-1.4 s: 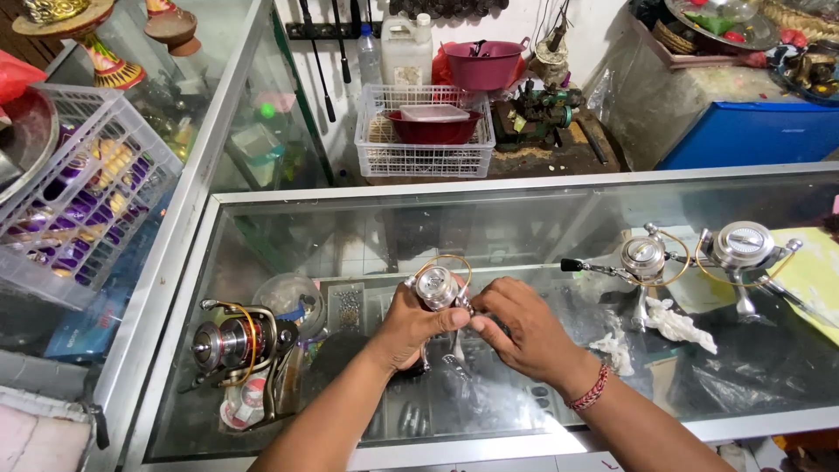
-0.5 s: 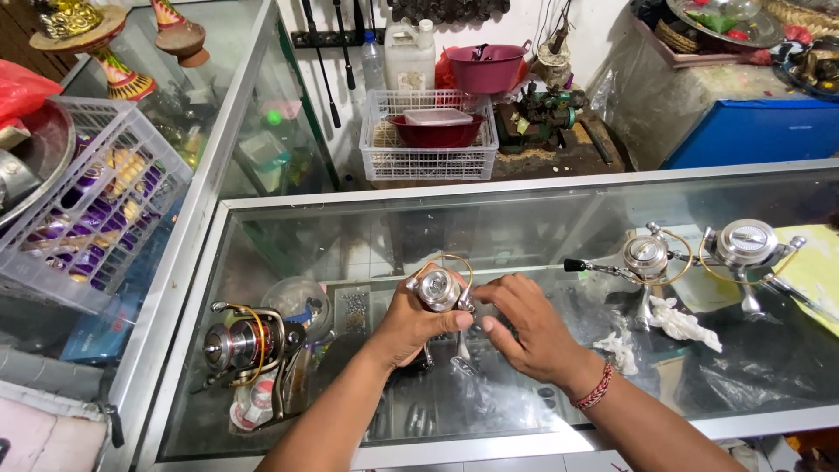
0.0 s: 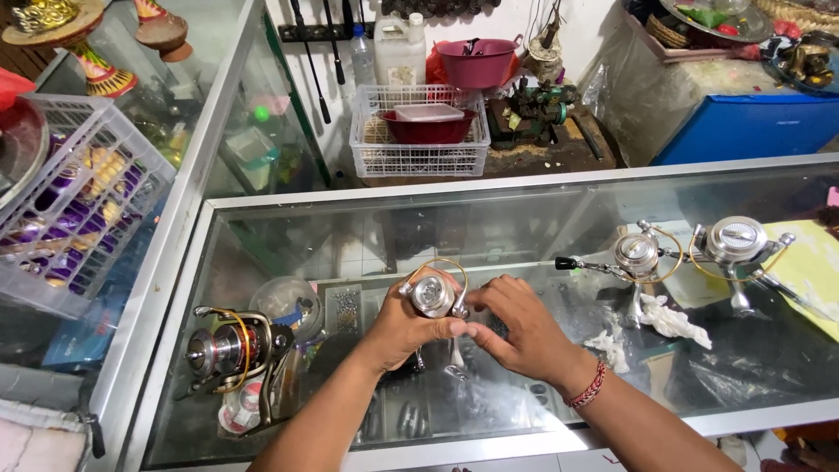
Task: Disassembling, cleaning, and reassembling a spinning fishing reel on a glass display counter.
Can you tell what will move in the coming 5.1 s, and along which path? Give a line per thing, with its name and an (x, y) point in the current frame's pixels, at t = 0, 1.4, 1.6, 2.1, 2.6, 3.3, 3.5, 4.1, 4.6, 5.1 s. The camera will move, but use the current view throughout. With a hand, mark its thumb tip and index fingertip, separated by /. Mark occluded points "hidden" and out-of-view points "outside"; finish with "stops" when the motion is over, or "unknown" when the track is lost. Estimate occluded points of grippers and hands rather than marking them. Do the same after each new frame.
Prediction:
silver spinning reel with gold bail: (434, 303) (442, 311) (443, 312) (445, 319) (434, 303) (443, 312) (446, 309) (436, 306) stops
small silver drag knob: hidden hidden hidden hidden (491, 301) (501, 295) (504, 294) (449, 300) (445, 289) (444, 294)
left hand: (472, 330)/(458, 292) (473, 345)/(458, 304) (479, 349)/(463, 310) (471, 354)/(457, 302) (459, 329)/(448, 295) (463, 344)/(451, 296) (465, 343)/(452, 298) (475, 335)/(455, 293) (472, 322)/(451, 290) (468, 326)/(448, 296)
right hand: (465, 326)/(465, 309) (467, 325)/(476, 323) (465, 326)/(480, 331) (470, 321)/(467, 313) (503, 293)/(497, 280) (514, 322)/(501, 316) (503, 308)/(503, 287) (454, 314)/(447, 295) (457, 299)/(434, 285) (449, 302)/(433, 291)

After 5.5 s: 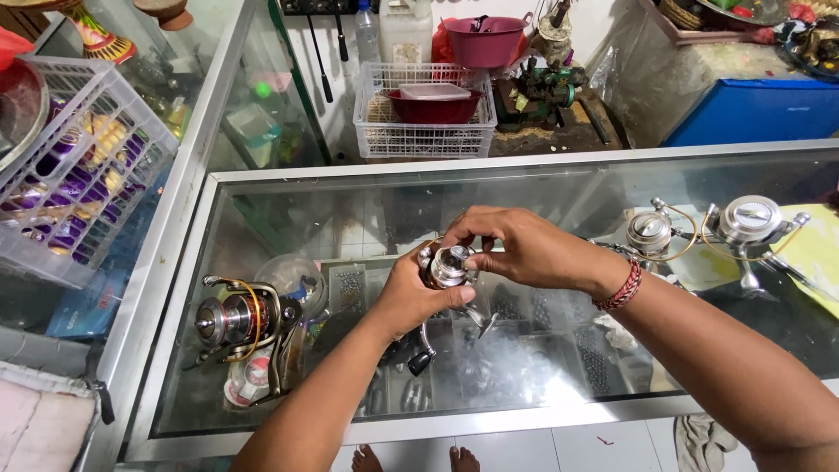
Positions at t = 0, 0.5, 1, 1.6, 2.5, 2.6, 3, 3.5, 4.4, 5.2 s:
silver spinning reel with gold bail: (443, 271) (445, 274) (445, 271) (448, 272) (447, 275) (449, 275) (448, 278) (452, 281) (452, 292) (453, 292)
small silver drag knob: (456, 256) (455, 261) (455, 257) (457, 259) (456, 264) (460, 265) (459, 268) (463, 273) (463, 288) (464, 289)
left hand: (478, 294)/(459, 264) (477, 301)/(462, 268) (476, 297)/(460, 264) (479, 300)/(462, 269) (478, 305)/(463, 271) (477, 305)/(464, 270) (481, 309)/(463, 275) (481, 314)/(468, 277) (476, 335)/(469, 280) (478, 333)/(471, 284)
right hand: (462, 264)/(446, 249) (457, 267)/(441, 258) (460, 262)/(444, 252) (463, 265)/(446, 256) (463, 277)/(448, 258) (473, 270)/(457, 258) (466, 275)/(463, 264) (476, 269)/(458, 260) (469, 290)/(479, 284) (468, 291)/(482, 287)

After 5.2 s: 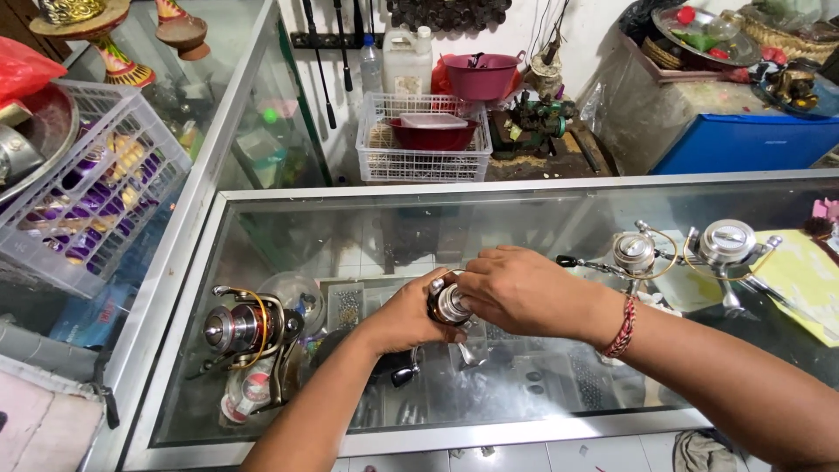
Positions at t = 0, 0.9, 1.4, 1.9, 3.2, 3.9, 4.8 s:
silver spinning reel with gold bail: (448, 305) (443, 297) (473, 310) (533, 316) (555, 363) (549, 328) (533, 354)
small silver drag knob: (459, 302) (446, 291) (477, 303) (544, 311) (570, 369) (560, 326) (545, 358)
left hand: (472, 345)/(465, 298) (465, 328)/(454, 280) (486, 344)/(482, 283) (477, 342)/(471, 349) (419, 312)/(420, 293) (473, 417)/(473, 384) (468, 415)/(477, 406)
right hand: (462, 304)/(476, 300) (477, 312)/(485, 280) (475, 365)/(525, 383) (504, 371)/(548, 400) (544, 433)/(587, 460) (532, 403)/(578, 429) (541, 425)/(584, 442)

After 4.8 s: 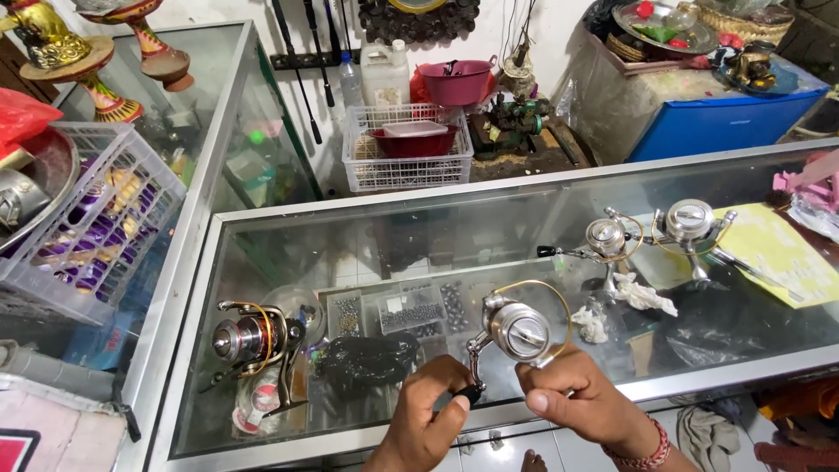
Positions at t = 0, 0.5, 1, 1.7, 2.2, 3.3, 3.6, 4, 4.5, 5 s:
silver spinning reel with gold bail: (516, 333) (484, 360) (467, 331) (467, 332) (458, 322) (519, 279) (522, 287) (556, 272) (544, 290) (532, 299)
small silver drag knob: (527, 336) (492, 362) (501, 333) (492, 329) (465, 315) (524, 268) (529, 281) (567, 266) (555, 286) (547, 293)
left hand: (463, 393)/(472, 387) (489, 389)/(485, 331) (461, 345)/(455, 305) (491, 364)/(468, 311) (471, 361)/(463, 302) (471, 336)/(471, 329) (438, 290)/(438, 277) (483, 343)/(462, 356) (442, 305)/(445, 317) (500, 372)/(485, 290)
right hand: (525, 393)/(567, 406) (515, 418)/(528, 428) (503, 331)/(513, 353) (490, 353)/(486, 309) (492, 422)/(500, 408) (521, 328)/(556, 358) (522, 358)/(569, 377) (544, 335)/(581, 361) (535, 372)/(576, 387) (550, 372)/(582, 384)

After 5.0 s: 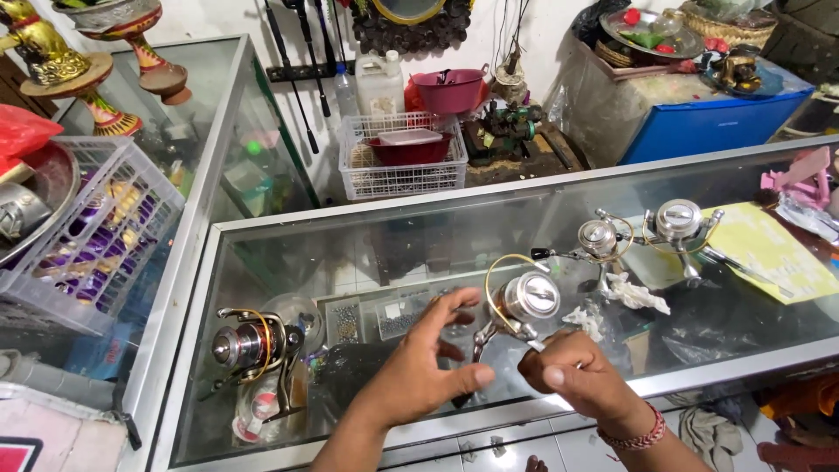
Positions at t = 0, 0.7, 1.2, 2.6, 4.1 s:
silver spinning reel with gold bail: (526, 302) (466, 319) (465, 323) (491, 304) (544, 299)
small silver drag knob: (540, 295) (495, 315) (485, 316) (497, 292) (550, 292)
left hand: (494, 373)/(480, 294) (451, 329)/(451, 284) (481, 347)/(466, 300) (478, 346)/(468, 299) (398, 311)/(405, 292)
right hand: (544, 373)/(577, 384) (494, 324)/(510, 335) (506, 329)/(483, 305) (510, 356)/(545, 382) (551, 364)/(582, 390)

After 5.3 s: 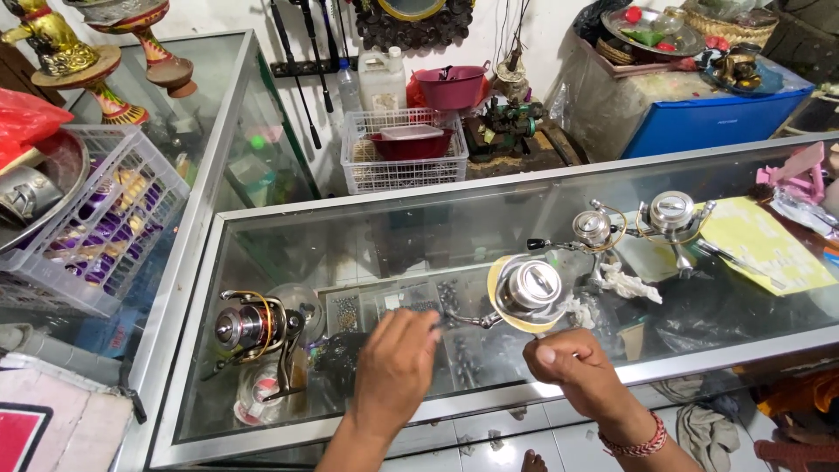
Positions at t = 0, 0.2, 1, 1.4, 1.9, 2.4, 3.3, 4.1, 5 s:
silver spinning reel with gold bail: (528, 290) (529, 287) (544, 284) (522, 288) (516, 290) (493, 290) (455, 309) (449, 311) (543, 266)
small silver drag knob: (537, 282) (536, 280) (554, 277) (526, 280) (522, 283) (498, 278) (445, 287) (447, 298) (545, 259)
left hand: (437, 335)/(441, 317) (477, 376)/(475, 363) (469, 357)/(464, 350) (482, 368)/(478, 370) (435, 316)/(437, 326) (479, 336)/(461, 279) (470, 322)/(481, 319) (485, 329)/(476, 325) (485, 315)/(485, 307)
right hand: (538, 353)/(574, 374) (535, 345)/(570, 368) (545, 352)/(581, 373) (521, 342)/(560, 369) (516, 362)/(556, 385) (495, 348)/(541, 372) (492, 346)/(487, 324) (490, 338)/(489, 331) (539, 333)/(531, 329)

